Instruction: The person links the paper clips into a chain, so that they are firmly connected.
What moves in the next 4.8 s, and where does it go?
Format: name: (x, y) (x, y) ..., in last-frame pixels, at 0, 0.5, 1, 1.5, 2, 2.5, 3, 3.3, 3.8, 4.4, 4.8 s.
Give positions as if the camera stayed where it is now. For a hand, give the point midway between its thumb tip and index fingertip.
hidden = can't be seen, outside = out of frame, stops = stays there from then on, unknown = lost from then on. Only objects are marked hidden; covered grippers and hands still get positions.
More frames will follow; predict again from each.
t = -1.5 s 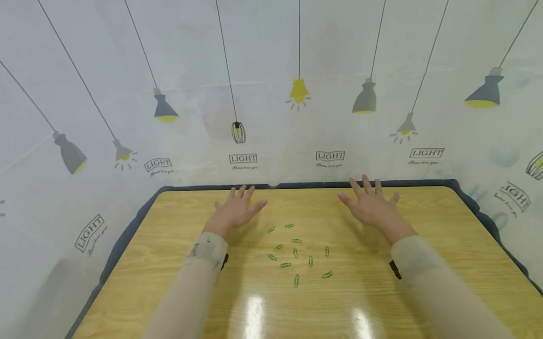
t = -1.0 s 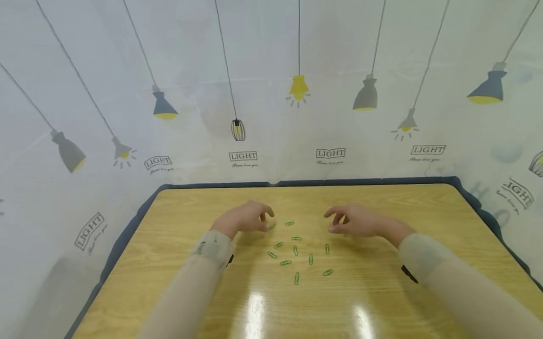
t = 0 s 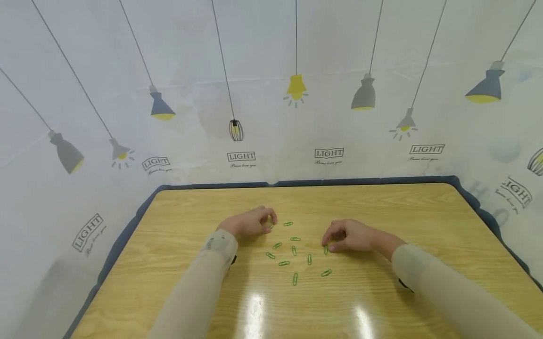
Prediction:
green paper clip: (271, 226) (270, 225) (271, 213) (272, 198) (288, 226) (290, 225) (291, 226) (289, 225) (291, 228) (294, 229) hidden
green paper clip: (326, 250) (326, 250) (321, 224) (304, 203) (298, 218) (293, 222) (294, 226) (297, 226) stops
left hand: (274, 225) (273, 224) (270, 223) (274, 194) (283, 220) (286, 221) (287, 222) (286, 223) (296, 224) stops
right hand: (323, 242) (326, 242) (321, 221) (304, 201) (299, 215) (295, 219) (296, 223) (299, 222) stops

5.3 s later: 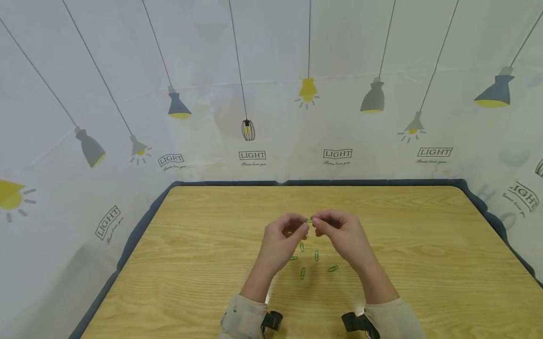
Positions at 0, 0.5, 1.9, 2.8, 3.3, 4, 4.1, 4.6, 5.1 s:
green paper clip: (309, 220) (309, 222) (301, 224) (305, 225) (306, 227) (308, 227) (307, 225) (306, 227) (298, 238)
green paper clip: (333, 268) (333, 268) (334, 268) (308, 222) (308, 225) (315, 226) (315, 225) (310, 223) (305, 224)
right hand: (312, 218) (310, 219) (333, 262) (310, 219) (310, 223) (316, 223) (317, 221) (311, 222) (310, 225)

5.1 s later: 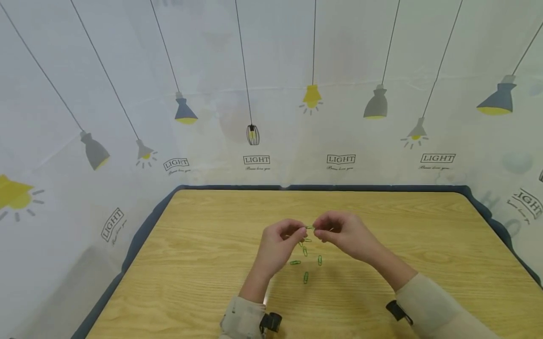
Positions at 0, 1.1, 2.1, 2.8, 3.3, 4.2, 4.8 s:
green paper clip: (320, 261) (320, 260) (322, 245) (315, 219) (309, 226) (316, 223) (313, 223)
right hand: (314, 229) (319, 254) (320, 242) (314, 216) (309, 227) (317, 222) (314, 222)

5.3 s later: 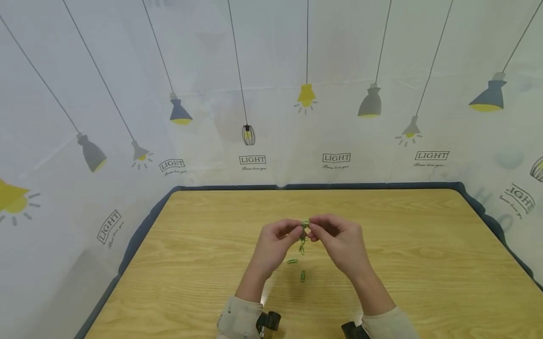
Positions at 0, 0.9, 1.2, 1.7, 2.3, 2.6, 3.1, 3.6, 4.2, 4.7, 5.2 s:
green paper clip: (306, 222) (303, 223) (304, 223) (304, 221) (298, 219) (295, 220) (293, 221) (293, 221) (293, 219) (291, 217) (289, 215)
green paper clip: (303, 239) (303, 239) (303, 239) (303, 239) (303, 239) (303, 239) (303, 239) (303, 240) (304, 207) (294, 204) (291, 214)
left hand: (304, 224) (302, 225) (304, 225) (306, 221) (296, 217) (293, 218) (291, 216) (291, 216) (290, 215) stops
right hand: (308, 222) (305, 223) (307, 221) (306, 220) (302, 212) (299, 219) (301, 235) (303, 236) (303, 201) (296, 205) (292, 211)

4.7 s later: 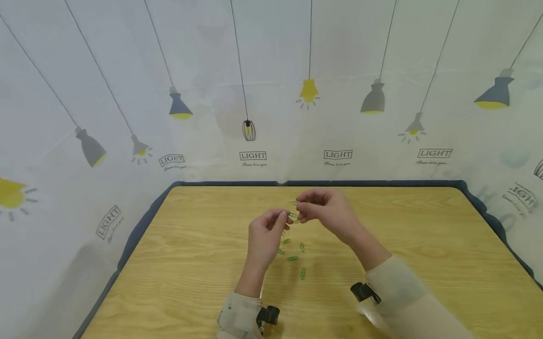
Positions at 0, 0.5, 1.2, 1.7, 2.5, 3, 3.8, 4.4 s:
green paper clip: (295, 202) (292, 212) (295, 211) (296, 214) (295, 217) (290, 216) stops
right hand: (297, 202) (293, 209) (299, 209) (297, 212) (297, 215) (298, 213) (299, 239) (301, 240)

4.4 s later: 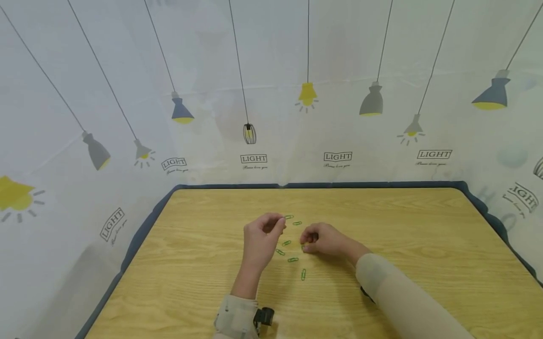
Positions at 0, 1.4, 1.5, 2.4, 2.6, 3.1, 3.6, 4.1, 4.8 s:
green paper clip: (288, 218) (297, 213) (298, 214) (301, 218) (302, 218) (303, 219) (305, 222) hidden hidden
green paper clip: (303, 247) (307, 215) (307, 215) (303, 218) (305, 217) (312, 218) (311, 217) (310, 217) (296, 212)
left hand: (286, 216) (292, 213) (293, 214) (297, 218) (298, 218) (299, 220) (308, 222) (309, 217) (295, 212)
right hand: (302, 242) (308, 213) (308, 214) (304, 215) (306, 215) (315, 215) (314, 215) (312, 215) (305, 221)

